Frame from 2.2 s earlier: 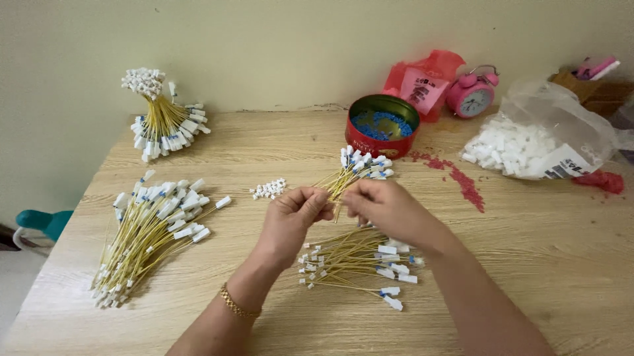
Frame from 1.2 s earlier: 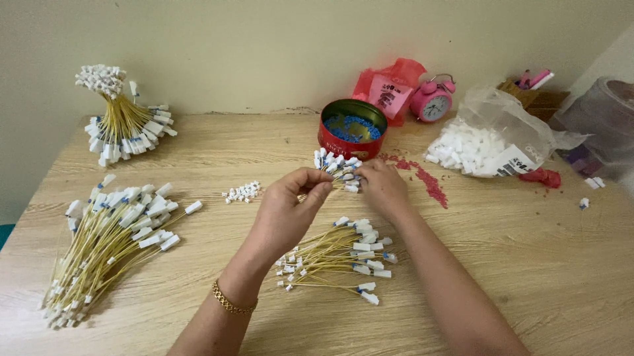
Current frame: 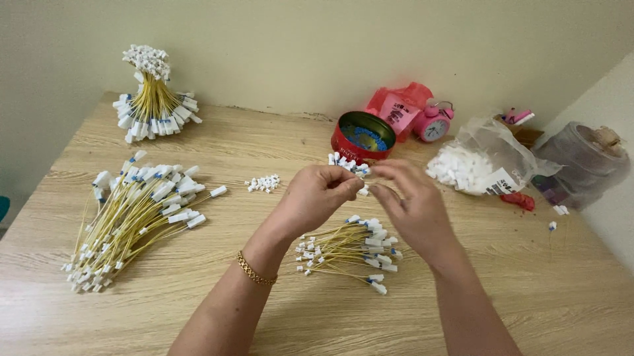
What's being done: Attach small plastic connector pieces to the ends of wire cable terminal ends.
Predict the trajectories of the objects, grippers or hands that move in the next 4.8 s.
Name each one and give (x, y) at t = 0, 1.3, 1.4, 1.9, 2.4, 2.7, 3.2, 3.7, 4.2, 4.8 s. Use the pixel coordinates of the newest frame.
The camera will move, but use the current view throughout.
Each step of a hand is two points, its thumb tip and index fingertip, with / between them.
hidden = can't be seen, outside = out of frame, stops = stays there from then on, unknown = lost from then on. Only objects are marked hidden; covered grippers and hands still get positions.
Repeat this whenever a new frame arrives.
yellow wire with white terminal: (347, 181) (369, 170) (368, 172) (366, 176) (363, 178) (370, 175) (375, 173) (372, 179) (367, 180) (365, 184)
small white plastic connector: hidden hidden hidden hidden hidden hidden hidden (310, 168) (333, 173) (337, 179)
left hand: (359, 182)/(355, 192) (331, 165)/(338, 169) (330, 166)/(335, 169) (329, 170)/(337, 175) (329, 170)/(334, 180) (278, 163)/(278, 161) (233, 183)/(234, 188) (302, 163)/(310, 161) (320, 173)/(330, 170) (326, 179)/(334, 176)
right hand: (371, 185)/(375, 170) (351, 172)/(349, 173) (352, 172)/(350, 177) (347, 176)/(346, 184) (344, 178)/(343, 184) (351, 174)/(350, 180) (354, 173)/(353, 179) (348, 177)/(350, 186) stops

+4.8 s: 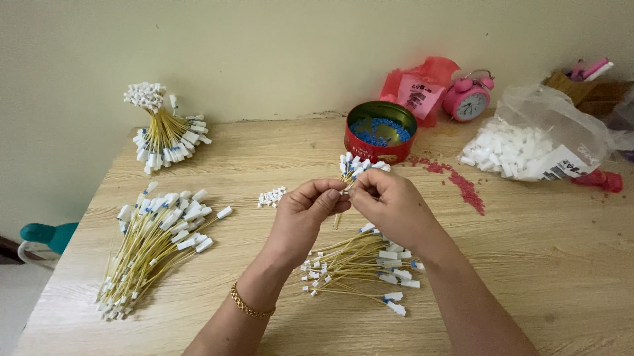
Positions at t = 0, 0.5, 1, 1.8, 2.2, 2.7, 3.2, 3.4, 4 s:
yellow wire with white terminal: (374, 195) (375, 200) (347, 236) stops
yellow wire with white terminal: hidden hidden hidden (364, 175) (344, 181) (373, 172) (381, 187) stops
small white plastic connector: (342, 193) (345, 198) (335, 214) (318, 242) stops
left hand: (334, 191)/(343, 186) (338, 196)/(346, 194) (329, 243)/(329, 236) (346, 185)/(342, 171) (346, 177)/(345, 159) (322, 181)/(328, 188) (334, 181)/(346, 193) (330, 178)/(344, 184) (338, 185)/(345, 186)
right hand: (353, 191)/(360, 199) (351, 192)/(352, 200) (396, 192)/(397, 188) (392, 179)/(393, 168) (369, 184)/(368, 176) (413, 173)/(413, 162) (356, 191)/(355, 189) (360, 187)/(360, 187) (360, 189)/(359, 192)

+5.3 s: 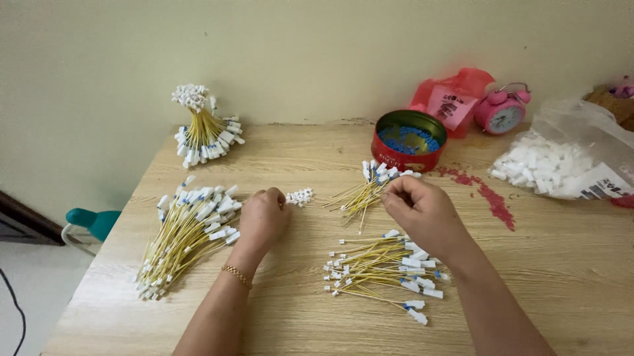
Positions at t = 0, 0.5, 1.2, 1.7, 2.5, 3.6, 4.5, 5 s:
yellow wire with white terminal: (409, 199) (408, 200) (407, 201) (406, 204) (400, 209) hidden hidden hidden
yellow wire with white terminal: hidden hidden hidden hidden hidden (380, 198) (405, 183) (403, 196)
left hand: (287, 205)/(280, 203) (350, 192)/(358, 185) (358, 194)/(370, 188) (363, 198)/(372, 194) (362, 203)/(370, 201) (336, 225)/(327, 195) (356, 193)/(359, 199) (360, 191)/(370, 191)
right hand: (386, 197)/(387, 202) (384, 199)/(386, 208) (388, 200)/(388, 208) (386, 201)/(388, 210) (374, 203)/(375, 212) (406, 201)/(415, 195) (445, 186)/(450, 177) (378, 194)/(379, 194)

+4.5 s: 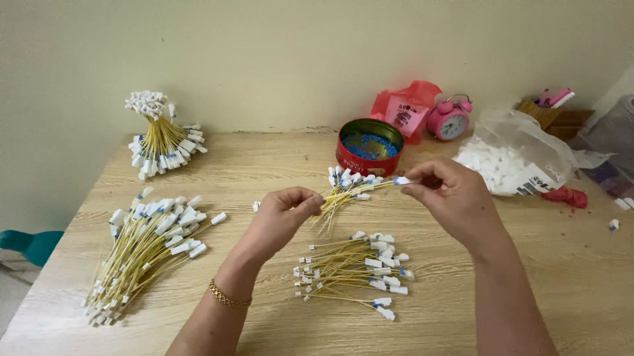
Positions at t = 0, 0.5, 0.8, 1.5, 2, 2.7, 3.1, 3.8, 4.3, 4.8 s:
yellow wire with white terminal: (365, 188) (364, 201) (365, 200) (360, 203) (362, 204) (362, 207) (360, 208) (355, 212) stops
left hand: (320, 200)/(324, 206) (324, 198)/(333, 198) (324, 198)/(332, 198) (326, 200)/(331, 203) (260, 217)/(255, 213) (262, 215)/(264, 211) (265, 217)/(262, 216) (318, 212)/(329, 207) stops
right hand: (400, 189)/(405, 181) (341, 200)/(342, 200) (343, 198)/(343, 201) (341, 205)/(344, 206) (340, 203)/(343, 207) (339, 206)/(341, 213) (338, 207)/(340, 212) (333, 211)/(336, 217) (337, 211)/(341, 217) (335, 214)/(343, 218)

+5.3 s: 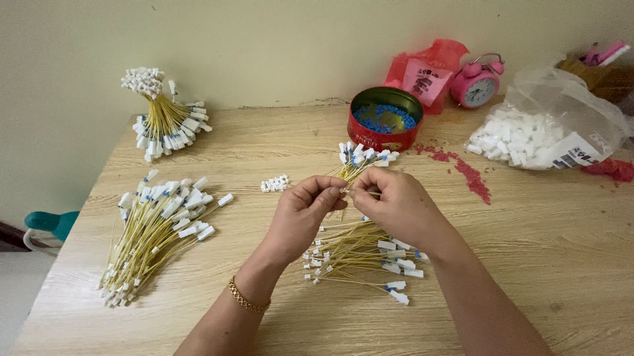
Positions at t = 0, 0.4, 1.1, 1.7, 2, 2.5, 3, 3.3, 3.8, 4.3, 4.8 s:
yellow wire with white terminal: hidden hidden hidden (353, 183) (356, 180) (361, 196) (382, 192) (378, 187) (378, 187) (378, 186) (377, 191)
small white plastic connector: (343, 190) (344, 189) (344, 200) (348, 214) stops
left hand: (336, 189)/(346, 186) (337, 188)/(347, 185) (337, 201)/(344, 198) (330, 208)/(327, 201) (334, 192)/(329, 183) (359, 196)/(363, 201) (347, 193)/(348, 195) (337, 189)/(346, 187) (336, 187)/(343, 189) (323, 178)/(339, 180) (333, 185)/(341, 192)
right hand: (354, 193)/(359, 198) (354, 195)/(362, 199) (350, 197)/(352, 200) (377, 182)/(379, 174) (379, 184)/(384, 178) (379, 205)/(386, 189) (354, 196)/(357, 185) (354, 186)/(356, 189) (356, 186)/(355, 191) (356, 186)/(356, 189) (354, 190)/(354, 196)

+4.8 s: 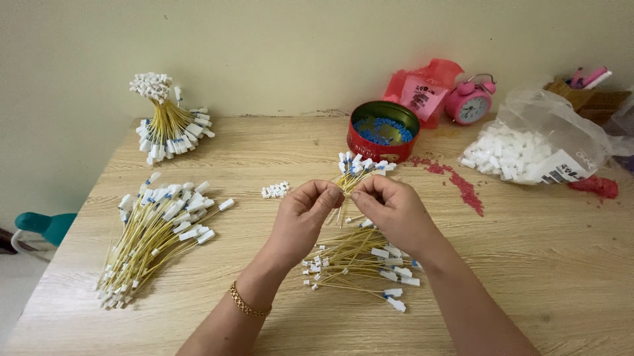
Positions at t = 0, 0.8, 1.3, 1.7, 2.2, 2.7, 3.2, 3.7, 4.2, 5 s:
yellow wire with white terminal: (376, 197) (382, 195) (382, 199) (381, 198) (373, 204) (374, 205) (374, 205) (375, 205) (379, 206) (370, 218)
small white plastic connector: hidden hidden hidden hidden (326, 194) (337, 201) (334, 199) (338, 202) (342, 205) hidden
left hand: (335, 189)/(342, 197) (286, 167)/(296, 172) (277, 195)/(274, 188) (276, 194)/(271, 193) (319, 192)/(324, 188) (327, 194)/(338, 200) (323, 193)/(336, 199) (326, 196)/(338, 200) (331, 200)/(341, 205) (357, 214)/(353, 196)
right hand: (355, 195)/(355, 201) (359, 197)/(360, 200) (358, 197)/(360, 202) (357, 198)/(358, 202) (353, 205)/(354, 210) (355, 203)/(356, 210) (354, 205)/(358, 206) (354, 204)/(357, 206) (347, 205)/(351, 213) (390, 180)/(393, 168)

